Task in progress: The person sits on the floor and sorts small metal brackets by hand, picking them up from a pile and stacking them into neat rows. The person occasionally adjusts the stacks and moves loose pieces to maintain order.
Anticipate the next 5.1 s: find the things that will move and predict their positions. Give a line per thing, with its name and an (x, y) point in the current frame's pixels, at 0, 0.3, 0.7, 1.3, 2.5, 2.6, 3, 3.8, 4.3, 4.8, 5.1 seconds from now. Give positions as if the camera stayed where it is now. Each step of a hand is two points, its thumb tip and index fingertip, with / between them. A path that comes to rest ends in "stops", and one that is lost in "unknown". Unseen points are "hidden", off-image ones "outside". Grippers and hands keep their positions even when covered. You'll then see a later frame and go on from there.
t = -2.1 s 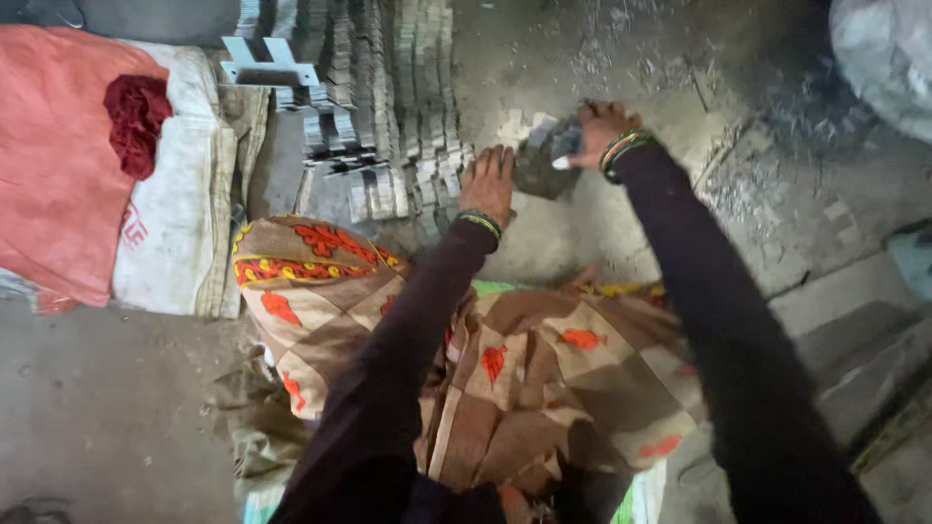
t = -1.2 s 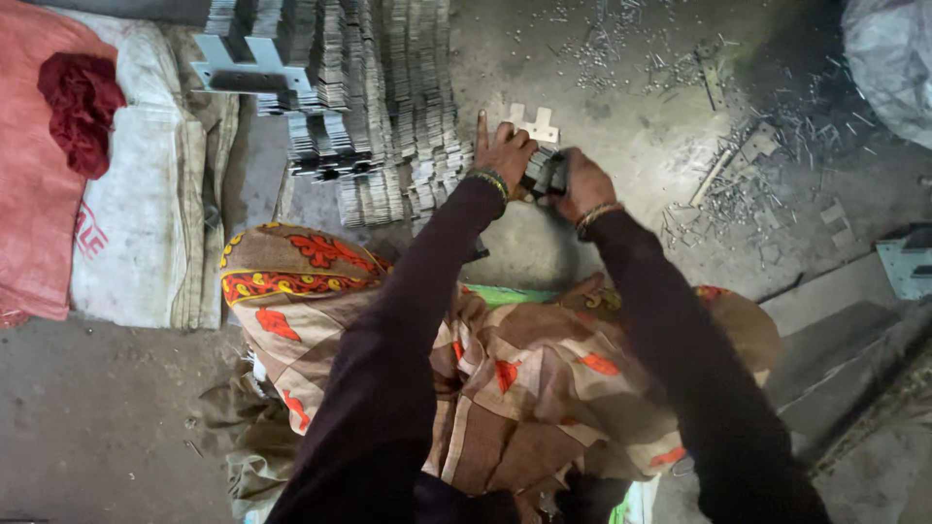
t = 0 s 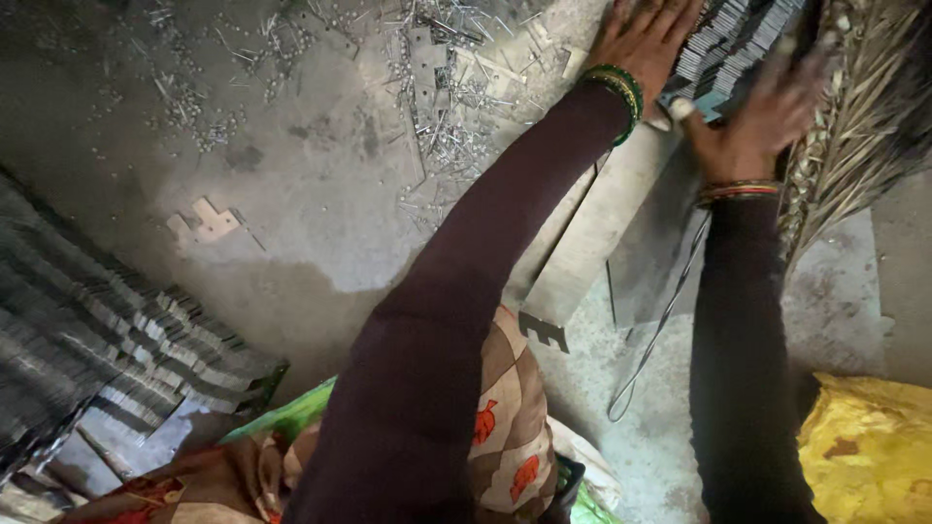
stack of notched metal brackets: (712, 70) (694, 60) (652, 83) (585, 121) stops
stack of notched metal brackets: (242, 378) (242, 378) (246, 374) (252, 368) (270, 372) (267, 374) (251, 393) (320, 231) (328, 178) (568, 114) (706, 116)
left hand: (653, 95)/(694, 2) (643, 102)/(672, 0) (295, 328)/(268, 294) (245, 371)/(214, 357) (245, 354)/(248, 348) (237, 356)/(232, 350) (213, 353)/(200, 341) (356, 293)/(277, 238) (366, 229)/(285, 160) (540, 156)/(533, 78) (663, 115)/(709, 35)
right hand: (685, 116)/(789, 57) (667, 104)/(770, 52) (431, 196)/(417, 130) (273, 365)/(237, 357) (268, 378)/(235, 368) (270, 374)/(237, 365) (282, 392)/(228, 377) (378, 227)/(324, 183) (376, 208)/(311, 129) (585, 170)/(599, 57) (698, 165)/(764, 58)

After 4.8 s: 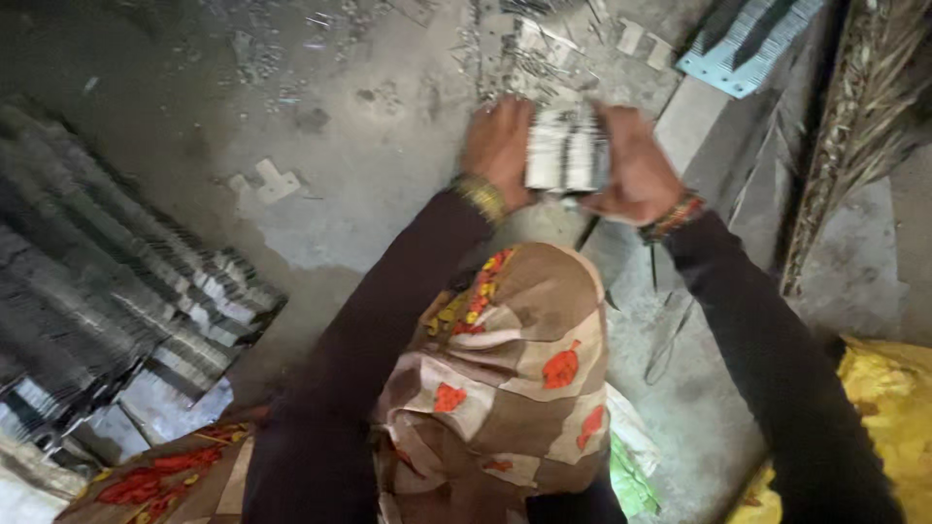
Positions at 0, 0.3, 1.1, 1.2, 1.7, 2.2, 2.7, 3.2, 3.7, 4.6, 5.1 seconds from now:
stack of notched metal brackets: (565, 148) (682, 161) (673, 106) (649, 117) (664, 118) stops
stack of notched metal brackets: (233, 298) (233, 298) (233, 298) (233, 298) (233, 298) (269, 292) (345, 266) (356, 259) (349, 261) (604, 169) (642, 169)
left hand: (537, 185)/(533, 114) (649, 153)/(690, 85) (633, 150)/(642, 35) (570, 159)/(559, 74) (254, 376)/(228, 349) (240, 321)/(211, 302) (349, 314)/(292, 276) (367, 312)/(266, 264) (364, 300)/(283, 259) (571, 191)/(592, 109) (598, 206)/(628, 100)
right hand: (579, 200)/(595, 100) (681, 199)/(738, 108) (669, 135)/(757, 77) (652, 132)/(729, 71) (316, 305)/(252, 281) (273, 341)/(221, 296) (352, 301)/(306, 258) (380, 299)/(331, 223) (372, 290)/(301, 239) (594, 225)/(621, 117) (623, 210)/(709, 140)

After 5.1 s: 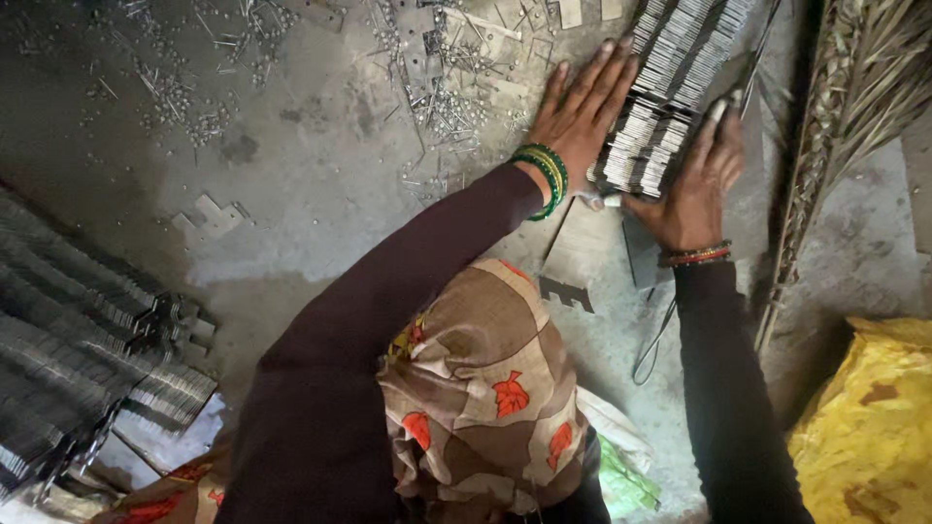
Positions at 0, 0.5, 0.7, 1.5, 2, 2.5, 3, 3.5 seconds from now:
small bunch of notched metal brackets: (191, 332) (191, 332) (191, 332) (191, 332) (194, 347) (215, 337) (217, 316) (209, 293)
left hand: (590, 200)/(620, 74) (616, 204)/(643, 68) (629, 198)/(643, 70) (309, 393)/(291, 361) (224, 380)/(219, 366) (274, 351)/(271, 345) (219, 319)/(239, 308) (232, 304)/(247, 284)
right hand: (619, 202)/(720, 117) (646, 182)/(704, 126) (656, 171)/(709, 119) (330, 262)/(271, 229) (188, 368)/(146, 375) (168, 376)/(103, 378) (159, 363)/(97, 373) (178, 361)/(97, 368)

